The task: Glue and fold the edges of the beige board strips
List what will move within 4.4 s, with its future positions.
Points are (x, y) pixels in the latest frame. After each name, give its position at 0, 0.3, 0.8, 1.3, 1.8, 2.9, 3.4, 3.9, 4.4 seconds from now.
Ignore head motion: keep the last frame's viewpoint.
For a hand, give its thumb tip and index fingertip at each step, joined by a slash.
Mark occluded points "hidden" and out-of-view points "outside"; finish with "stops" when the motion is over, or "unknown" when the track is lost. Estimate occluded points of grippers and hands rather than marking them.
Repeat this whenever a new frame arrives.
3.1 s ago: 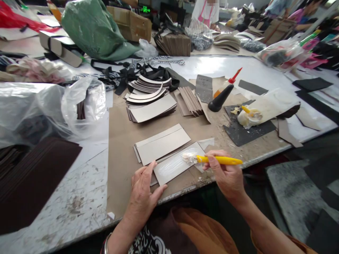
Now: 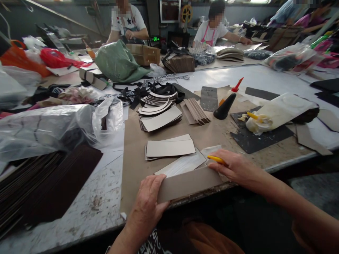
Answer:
yellow glue brush: (217, 159) (199, 147) (203, 187) (219, 172) (188, 170) (183, 171) (181, 172) (212, 158) (210, 160)
beige rectangular board: (181, 165) (181, 165) (181, 165) (178, 168) (172, 165) (171, 166) (171, 167) (181, 168) (181, 168)
taupe board strip: (190, 184) (188, 183) (184, 193) (203, 174) (177, 173) (174, 174) (173, 174) (183, 170) (183, 171)
left hand: (160, 194)/(166, 178) (160, 194)/(164, 179) (177, 201)/(177, 183) (164, 188)/(158, 166) (164, 189)/(154, 161) (163, 189)/(157, 171) (163, 188)/(162, 175) stops
right hand: (210, 162)/(211, 165) (196, 149)/(200, 150) (202, 201)/(194, 182) (215, 180)/(208, 167) (188, 176)/(182, 167) (185, 176)/(182, 168) (186, 178)/(181, 168) (207, 164)/(202, 154) (205, 168)/(199, 155)

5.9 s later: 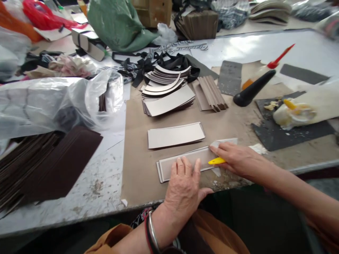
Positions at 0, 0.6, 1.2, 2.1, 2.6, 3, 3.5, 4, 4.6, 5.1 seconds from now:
yellow glue brush: (220, 161) (230, 175) (223, 150) (246, 130) (232, 128) (220, 147) (219, 153) (223, 146) (196, 124) (199, 128)
beige rectangular board: (188, 160) (188, 160) (188, 162) (190, 166) (181, 170) (181, 166) (191, 160) (184, 159) (178, 165) (178, 165)
taupe board strip: (189, 162) (189, 163) (188, 163) (189, 165) (180, 169) (181, 165) (191, 160) (184, 159) (178, 164) (178, 164)
left hand: (210, 191)/(196, 160) (203, 183)/(197, 159) (202, 181)/(198, 159) (186, 159)/(185, 160) (180, 159)/(183, 158) (182, 158)/(182, 156) (184, 175)/(183, 157) (177, 176)/(177, 158) (162, 151)/(156, 132) (162, 152)/(156, 136)
right hand: (216, 161)/(210, 151) (229, 165)/(216, 158) (213, 159)/(221, 160) (217, 141)/(231, 140) (201, 134)/(213, 138) (206, 148)/(217, 160) (212, 153)/(215, 154) (212, 147)/(221, 151) (183, 118)/(187, 126) (190, 125)/(193, 128)

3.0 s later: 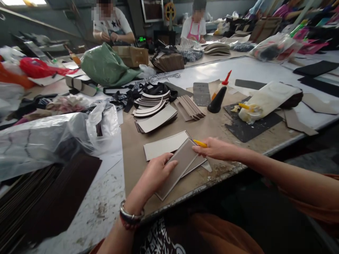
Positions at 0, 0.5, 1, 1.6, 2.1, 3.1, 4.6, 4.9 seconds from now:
yellow glue brush: (202, 145) (206, 151) (205, 144) (178, 129) (183, 133) (154, 160) (176, 147) (179, 146)
beige rectangular board: (176, 168) (185, 163) (179, 163) (175, 170) stops
taupe board strip: (176, 168) (185, 163) (179, 163) (175, 169) stops
left hand: (175, 160)/(176, 159) (182, 177)/(177, 161) (175, 179)/(172, 162) (159, 160)/(150, 144) (158, 161)/(151, 148) (155, 160)/(148, 148) (156, 160)/(145, 146) (156, 160)/(145, 145)
right hand: (192, 148)/(203, 155) (200, 152)/(204, 154) (198, 147)/(206, 149) (168, 127)/(173, 132) (176, 132)/(179, 135) (148, 163)/(145, 162) (173, 148)/(169, 147) (175, 141)/(174, 142)

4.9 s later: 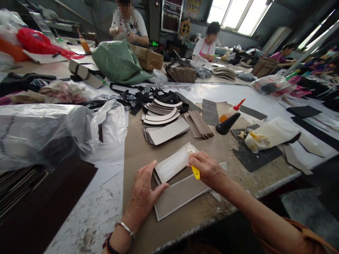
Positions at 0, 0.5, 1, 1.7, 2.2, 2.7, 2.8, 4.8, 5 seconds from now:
yellow glue brush: (195, 169) (215, 171) (259, 189) (234, 198) (209, 189) (240, 187) (240, 190) (234, 130) (235, 164)
beige rectangular board: (176, 162) (180, 161) (186, 191) (189, 190) (186, 189) (188, 190) (188, 189) (189, 183) (189, 183)
left hand: (165, 181)/(156, 162) (168, 179)/(164, 159) (171, 218)/(164, 194) (171, 217)/(164, 192) (170, 216)/(160, 191) (170, 212)/(161, 190) (170, 212)/(161, 190) unknown
right hand: (190, 163)/(188, 164) (208, 171)/(205, 170) (251, 184)/(245, 184) (222, 192)/(221, 195) (203, 186)/(200, 188) (231, 183)/(228, 184) (230, 186)/(228, 187) (235, 132)/(232, 135) (236, 159)/(236, 162)

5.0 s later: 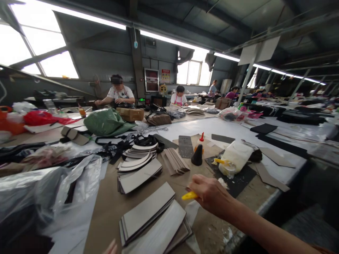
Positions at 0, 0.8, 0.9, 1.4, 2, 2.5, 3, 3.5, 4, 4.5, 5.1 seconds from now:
yellow glue brush: (193, 195) outside outside (199, 229) (175, 224) (174, 228) stops
beige rectangular board: (159, 231) (159, 231) (159, 231) (162, 224) (155, 236) (154, 238) stops
taupe board strip: hidden outside outside (181, 238) (159, 240) (153, 242) stops
right hand: (192, 189)/(193, 193) outside outside (194, 253)/(187, 230) (173, 235)/(167, 220) (174, 236)/(166, 222) (176, 236)/(167, 222) (176, 236)/(167, 222) (176, 236)/(167, 222) (176, 237)/(168, 222) (176, 241)/(166, 220)

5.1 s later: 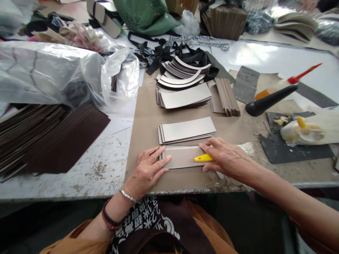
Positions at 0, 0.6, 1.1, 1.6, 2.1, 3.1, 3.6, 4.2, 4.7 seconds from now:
yellow glue brush: (207, 158) (230, 159) (224, 158) (221, 158) (220, 157) (226, 158) (222, 160) (234, 155) (217, 179)
left hand: (165, 168)/(170, 157) (165, 167)/(170, 157) (164, 167)/(170, 157) (173, 171)/(175, 157) (190, 179)/(194, 156) (199, 186)/(192, 155) (205, 183)/(202, 157) (206, 178)/(202, 154) (206, 180)/(202, 155)
right hand: (206, 164)/(201, 148) (221, 162)/(218, 146) (218, 160)/(214, 146) (216, 160)/(212, 147) (217, 160)/(213, 148) (219, 158)/(213, 146) (221, 159)/(212, 147) (231, 154)/(222, 142) (222, 167)/(210, 157)

